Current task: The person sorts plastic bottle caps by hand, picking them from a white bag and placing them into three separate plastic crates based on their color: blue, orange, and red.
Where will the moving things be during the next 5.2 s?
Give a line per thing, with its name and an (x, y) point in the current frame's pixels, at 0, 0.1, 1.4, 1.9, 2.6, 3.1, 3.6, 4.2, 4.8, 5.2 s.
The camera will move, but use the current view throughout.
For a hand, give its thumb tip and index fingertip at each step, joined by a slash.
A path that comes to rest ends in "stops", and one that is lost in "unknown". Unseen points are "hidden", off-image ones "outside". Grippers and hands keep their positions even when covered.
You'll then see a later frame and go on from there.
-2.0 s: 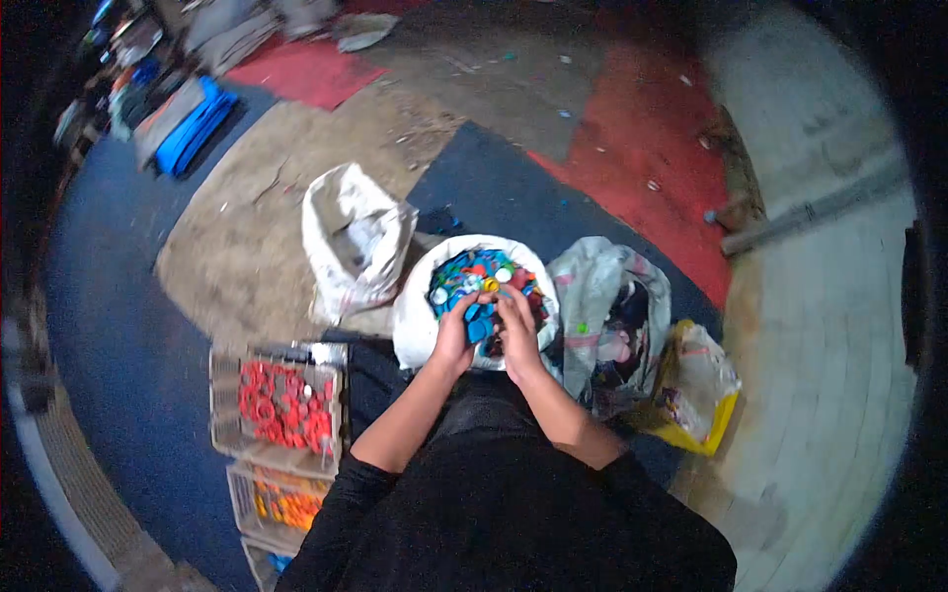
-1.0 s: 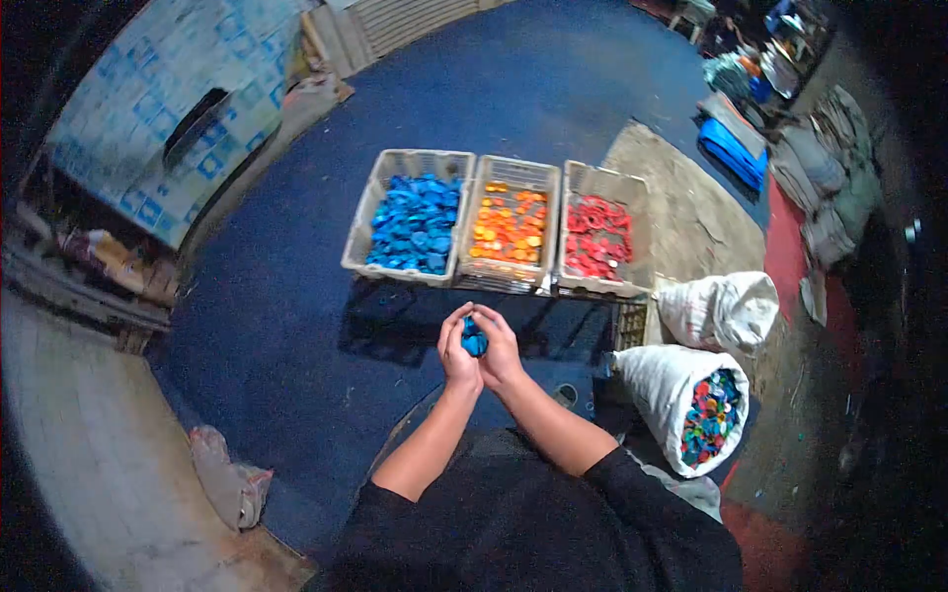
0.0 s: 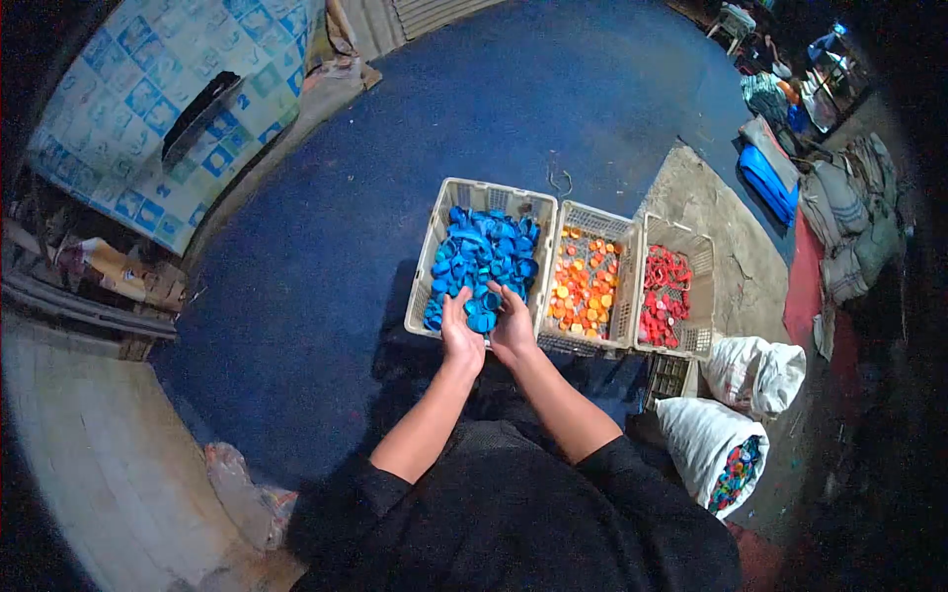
handful of red bottle caps: hidden hidden hidden hidden hidden hidden hidden (748, 486) (769, 483) (751, 449)
left hand: (442, 298)/(464, 289) (431, 298)/(449, 294) (456, 393)/(451, 397) (619, 439)/(613, 439) (747, 462)/(755, 462) (731, 457)/(737, 460) (728, 459)/(733, 460) (725, 457)/(729, 458) (774, 472)/(761, 483) (764, 439)/(753, 449)
right hand: (505, 289)/(488, 285) (509, 286)/(496, 288) (505, 525)/(503, 525) (574, 565)/(571, 564) (654, 536)/(654, 536) (732, 483)/(740, 472) (749, 472)/(756, 466) (747, 488)/(750, 487) (769, 492)/(773, 493) (739, 496)/(743, 498)

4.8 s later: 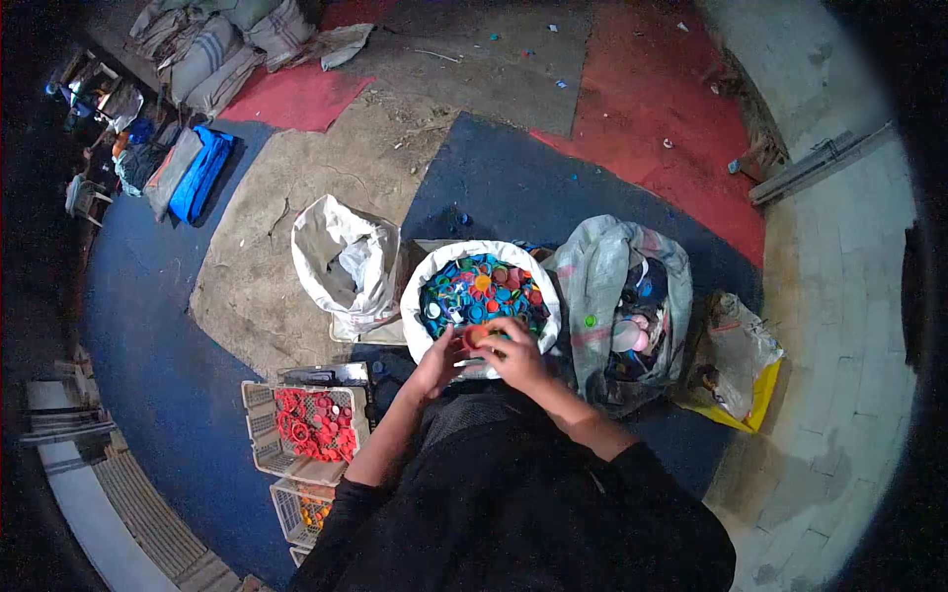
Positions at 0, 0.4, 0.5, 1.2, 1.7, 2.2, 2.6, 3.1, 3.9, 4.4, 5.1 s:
handful of red bottle caps: (470, 342) (423, 378) (412, 387) (409, 393) (456, 360) (420, 377) (419, 372) (429, 351) (423, 355) (410, 370) (446, 343)
left hand: (451, 328)/(475, 333) (404, 355)/(425, 360) (394, 365)/(413, 369) (392, 374)/(409, 376) (443, 337)/(465, 349) (407, 354)/(416, 368) (403, 352)/(415, 365) (420, 330)/(433, 338) (416, 332)/(425, 346) (398, 347)/(409, 361) (433, 324)/(453, 332)
right hand: (482, 353)/(483, 342) (502, 353)/(507, 331) (502, 355)/(508, 335) (476, 350)/(480, 347) (464, 360)/(459, 344) (505, 348)/(508, 336) (499, 315)/(500, 305) (496, 313)/(491, 313) (505, 338)/(511, 329) (469, 306)/(471, 293) (490, 322)/(490, 318)

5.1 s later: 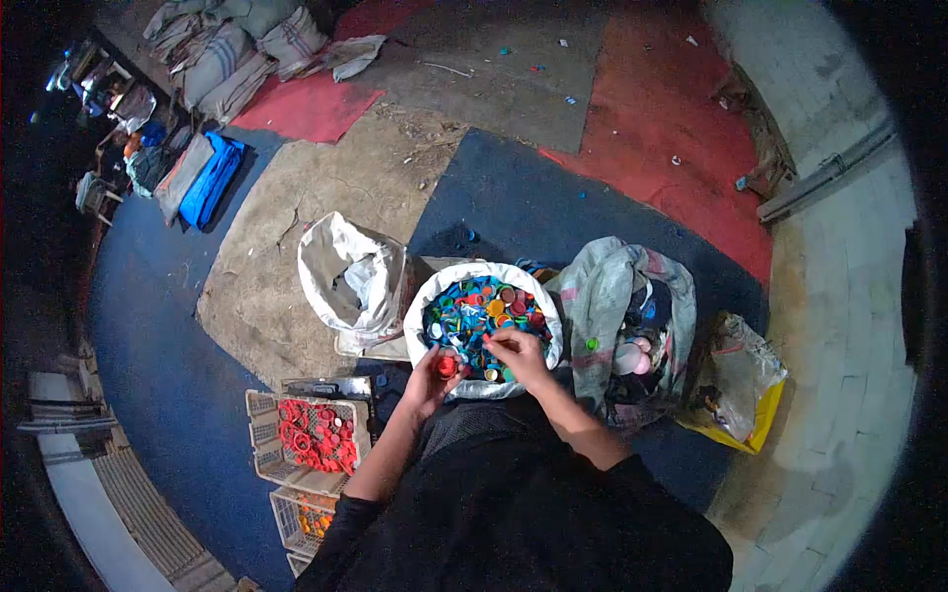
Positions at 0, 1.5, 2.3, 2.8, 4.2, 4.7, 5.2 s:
handful of red bottle caps: (446, 366) (413, 383) (417, 377) hidden (422, 371) (429, 373) (462, 366)
left hand: (434, 347)/(453, 355) (408, 363)/(414, 373) (413, 357)/(423, 367) (435, 334)/(451, 345) (413, 350)/(425, 362) (419, 350)/(434, 362) (442, 339)/(470, 349)
right hand: (490, 346)/(490, 343) (473, 363)/(467, 361) (468, 360)/(466, 353) (441, 364)/(443, 354) (511, 337)/(514, 322) (498, 342)/(497, 339) (484, 353)/(486, 349)

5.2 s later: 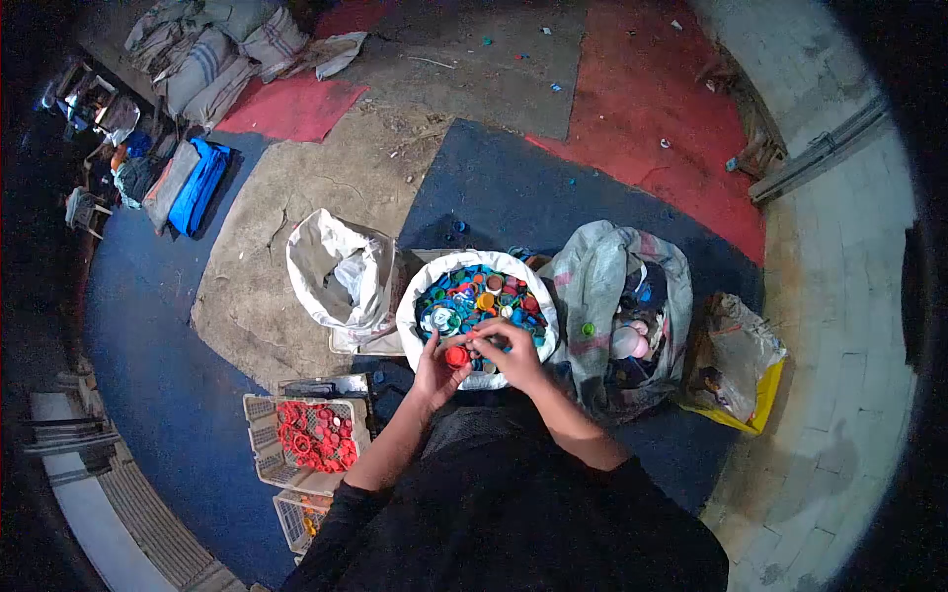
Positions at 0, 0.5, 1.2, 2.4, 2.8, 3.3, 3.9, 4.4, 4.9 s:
handful of red bottle caps: (456, 357) (427, 368) (401, 375) (435, 366) (436, 370) (445, 367) (420, 372) (411, 368) (410, 381)
left hand: (434, 330)/(464, 340) (421, 344)/(430, 351) (393, 357)/(403, 357) (430, 347)/(441, 347) (431, 351)/(441, 351) (436, 347)/(449, 349) (411, 352)/(420, 362) (399, 349)/(409, 359) (399, 359)/(408, 369)
right hand: (478, 342)/(480, 339) (476, 344)/(477, 323) (467, 288)/(468, 286) (487, 337)/(490, 330) (486, 337)/(486, 330) (472, 348)/(472, 341) (506, 324)/(519, 310) (476, 326)/(480, 316) (515, 323)/(519, 312)

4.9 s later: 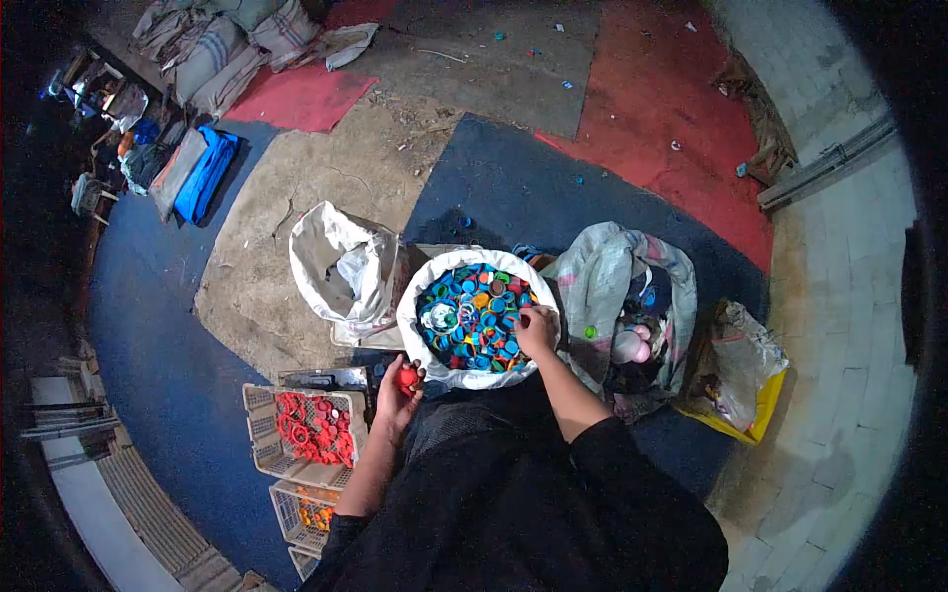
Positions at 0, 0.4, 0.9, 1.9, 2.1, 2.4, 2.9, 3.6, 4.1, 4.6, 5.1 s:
handful of red bottle caps: (407, 379) (411, 383) (412, 386) (459, 364) (452, 375) (416, 375) (402, 396) (392, 409) (394, 409) (404, 390) (442, 365)
left hand: (398, 357)/(406, 367) (400, 361)/(407, 371) (402, 364)/(410, 376) (442, 342)/(466, 348) (443, 339)/(467, 352) (404, 350)/(418, 365) (393, 372)/(401, 387) (383, 385)/(391, 398) (384, 385)/(392, 398) (393, 366)/(403, 379) (431, 336)/(453, 342)
right hand: (516, 323)/(520, 312) (532, 317)/(534, 306) (521, 317)/(524, 304) (471, 370)/(471, 357) (454, 387)/(453, 371) (506, 344)/(510, 337) (485, 355)/(485, 341) (497, 337)/(503, 327) (495, 334)/(504, 333) (510, 326)/(508, 327) (444, 366)/(442, 358)

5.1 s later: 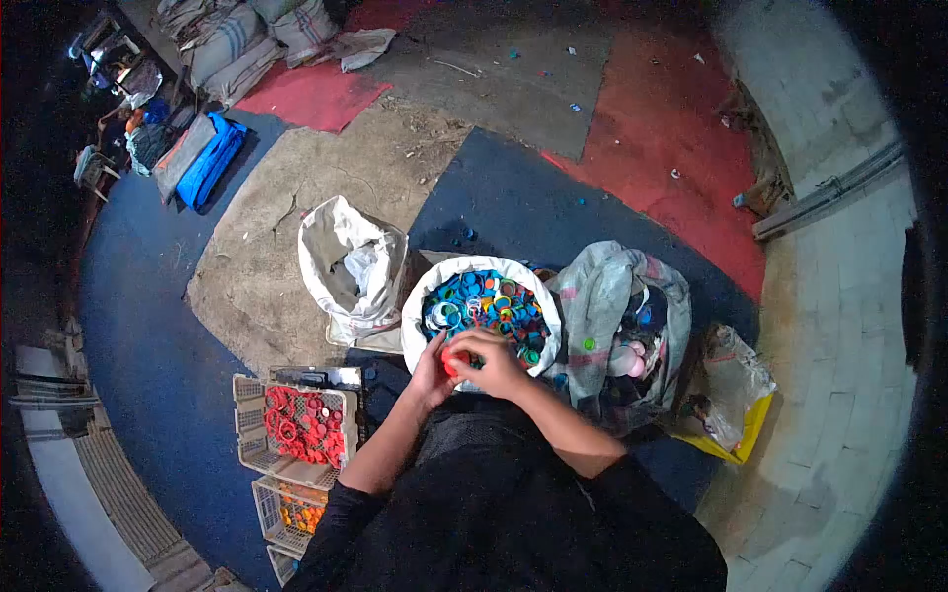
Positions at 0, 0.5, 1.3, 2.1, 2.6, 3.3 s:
handful of red bottle caps: (453, 361) (421, 376) (406, 387) (419, 373) (420, 370) (414, 388)
left hand: (442, 333)/(463, 341) (410, 350)/(420, 364) (396, 360)/(404, 375) (409, 348)/(421, 359) (410, 337)/(434, 344) (391, 378)/(403, 369)
right hand: (458, 361)/(456, 353) (531, 346)/(536, 335) (515, 370)/(522, 366) (516, 333)/(511, 324) (419, 361)/(419, 352) (410, 363)/(401, 354)

